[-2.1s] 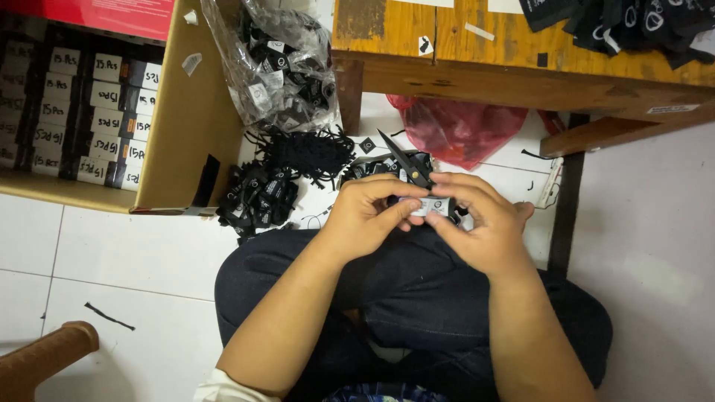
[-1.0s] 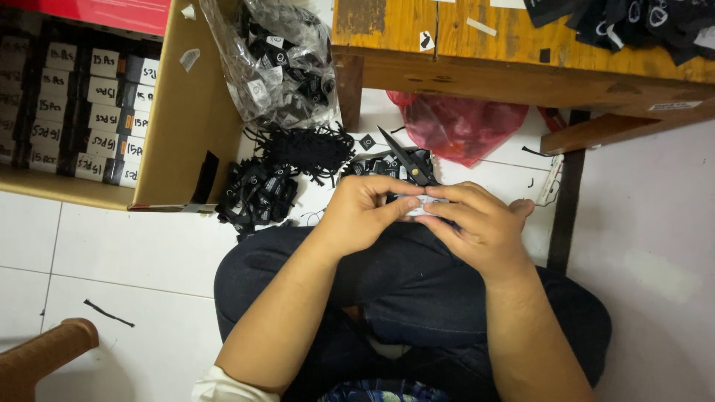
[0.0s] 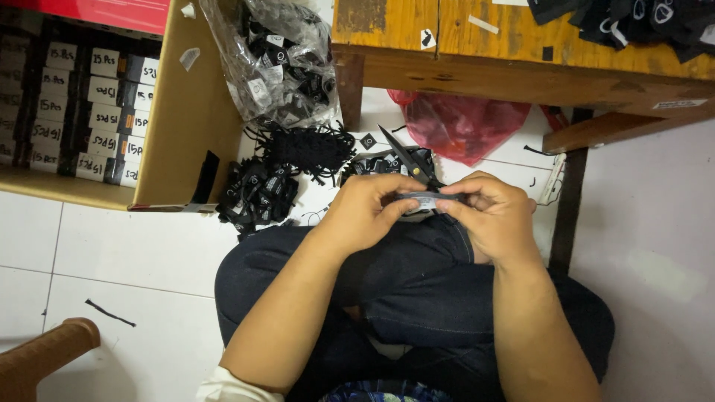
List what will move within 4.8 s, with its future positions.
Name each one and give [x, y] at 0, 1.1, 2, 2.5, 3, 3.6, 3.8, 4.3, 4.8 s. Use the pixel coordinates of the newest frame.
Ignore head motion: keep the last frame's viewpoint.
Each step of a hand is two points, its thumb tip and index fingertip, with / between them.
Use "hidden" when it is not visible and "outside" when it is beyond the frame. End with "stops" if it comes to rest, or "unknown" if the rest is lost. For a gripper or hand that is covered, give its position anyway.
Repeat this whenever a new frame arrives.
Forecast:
stack of black printed fabric labels: [427, 200] [461, 177] [434, 176] [417, 191] [421, 193] [431, 190] [423, 199] [413, 201] [416, 195]
short black string: hidden hidden [374, 169] [415, 188] [421, 186] hidden hidden hidden [414, 178]
left hand: [415, 206]/[422, 189] [310, 152]/[314, 152] [378, 177]/[386, 154] [414, 208]/[427, 169] [415, 205]/[431, 173] [426, 196]/[428, 187] [417, 189]/[416, 174] [408, 188]/[410, 181] [407, 191]/[406, 174]
right hand: [436, 207]/[443, 188] [461, 183]/[468, 174] [438, 184]/[445, 173] [423, 191]/[429, 182] [417, 197]/[430, 184] [427, 178]/[443, 184] [419, 191]/[429, 205] [414, 189]/[414, 201] [422, 192]/[424, 178]

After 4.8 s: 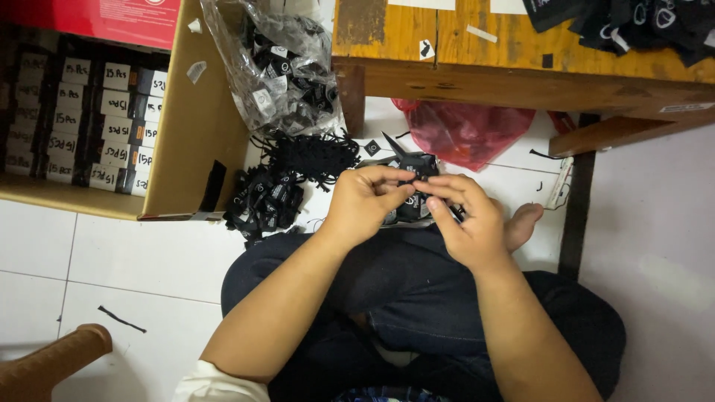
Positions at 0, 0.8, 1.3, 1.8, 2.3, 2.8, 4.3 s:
stack of black printed fabric labels: [418, 199] [418, 199] [419, 199] [420, 202] [415, 199] [410, 199] [430, 190]
short black string: [416, 182] [419, 189] [420, 195] [421, 201] [418, 194] hidden [429, 194]
left hand: [409, 194]/[408, 178] [414, 198]/[413, 182] [412, 204]/[416, 190] [411, 206]/[419, 191] [407, 206]/[416, 183] [405, 205]/[410, 182] [416, 190]/[421, 188]
right hand: [423, 196]/[425, 182] [427, 186]/[425, 182] [424, 198]/[435, 191] [426, 211]/[432, 199] [419, 199]/[422, 191] [421, 196]/[412, 192] [441, 190]/[448, 186]

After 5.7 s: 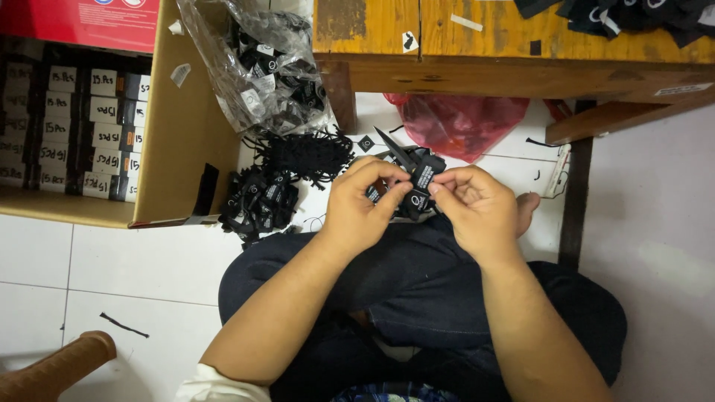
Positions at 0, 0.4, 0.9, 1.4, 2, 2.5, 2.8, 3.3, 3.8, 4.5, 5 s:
stack of black printed fabric labels: [421, 188] [420, 190] [425, 185] [424, 184] [424, 190] [415, 185] [412, 182] [417, 177] [420, 178] [409, 176] [407, 183]
short black string: [419, 191] hidden hidden hidden [415, 178] [406, 178] [403, 177] hidden hidden hidden hidden
left hand: [411, 184]/[407, 180] [416, 187]/[407, 172] [420, 201]/[413, 198] [413, 193]/[418, 180] [414, 191]/[425, 186] [408, 190]/[413, 162] [401, 185]/[407, 155] [411, 180]/[413, 170] [416, 182]/[421, 173] [405, 182]/[404, 153] [404, 194]/[404, 160]
right hand: [428, 188]/[433, 178] [426, 190]/[429, 178] [434, 184]/[436, 173] [433, 188]/[437, 174] [428, 192]/[429, 181] [421, 200]/[427, 191] [421, 200]/[424, 188] [421, 192]/[420, 187] [418, 190]/[419, 190] [418, 193]/[428, 181] [409, 203]/[412, 169]

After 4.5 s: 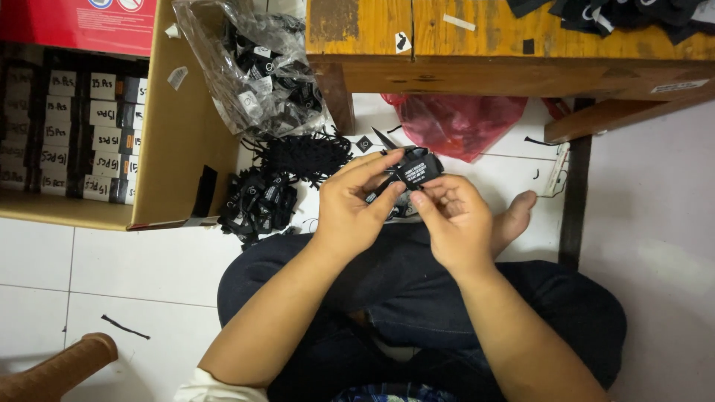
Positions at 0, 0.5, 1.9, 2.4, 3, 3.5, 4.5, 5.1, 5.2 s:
stack of black printed fabric labels: [404, 179] [401, 186] [394, 181] [386, 183] [396, 183] [400, 186] [430, 208] [421, 195] [420, 197]
left hand: [399, 184]/[398, 156] [399, 196]/[398, 162] [388, 176]/[383, 158] [378, 174]/[374, 152] [395, 190]/[381, 147] [393, 181]/[393, 170] [414, 228]/[418, 239] [405, 207]/[413, 207] [404, 209]/[409, 206]
right hand: [414, 195]/[424, 182] [404, 205]/[405, 172] [395, 209]/[396, 183] [391, 210]/[383, 183] [401, 213]/[395, 180] [397, 211]/[410, 199] [419, 218]/[419, 220] [423, 209]/[428, 202] [425, 208]/[427, 204]

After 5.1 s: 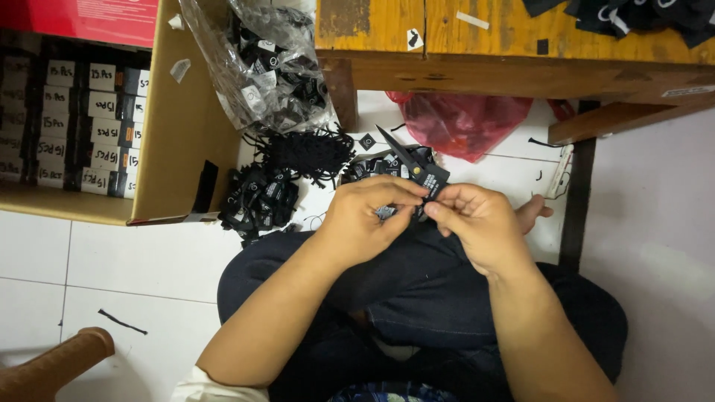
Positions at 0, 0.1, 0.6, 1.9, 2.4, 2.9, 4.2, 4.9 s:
stack of black printed fabric labels: [427, 193] [426, 195] [424, 201] [425, 199] [426, 206] stops
left hand: [411, 206]/[419, 206] [410, 207]/[415, 205] [405, 200]/[405, 197] [418, 205]/[423, 196] [419, 211]/[427, 204] [406, 215]/[426, 206] [414, 227]/[413, 189] [417, 223]/[427, 215]
right hand: [428, 207]/[432, 201] [429, 206]/[432, 202] [430, 213]/[434, 206] [431, 206]/[429, 208] [431, 217]/[442, 220] [430, 225]/[440, 229] [434, 218]/[441, 222] [429, 222]/[435, 226]

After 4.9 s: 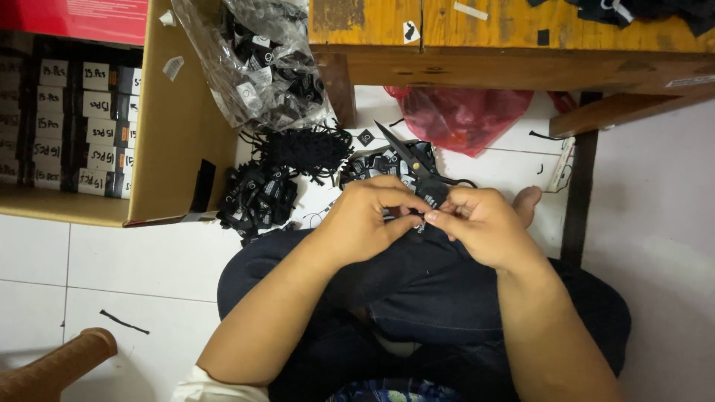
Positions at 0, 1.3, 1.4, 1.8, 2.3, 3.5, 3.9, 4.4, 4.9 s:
stack of black printed fabric labels: [427, 208] [427, 202] [428, 199] [429, 196] [425, 194] [428, 189] [430, 190] [421, 193] [418, 189]
left hand: [416, 220]/[425, 211] [419, 209]/[430, 188] [424, 208]/[425, 186] [425, 212]/[424, 199] [419, 207]/[421, 200] [424, 193]/[425, 192] [422, 197]/[423, 197] [409, 200]/[408, 194] [408, 196]/[409, 192]
right hand: [428, 218]/[435, 223] [429, 206]/[428, 212] [433, 206]/[429, 209] [433, 207]/[431, 208] [425, 208]/[430, 215] [427, 201]/[433, 182] [427, 205]/[437, 171] [425, 186]/[411, 198] [423, 195]/[441, 192]

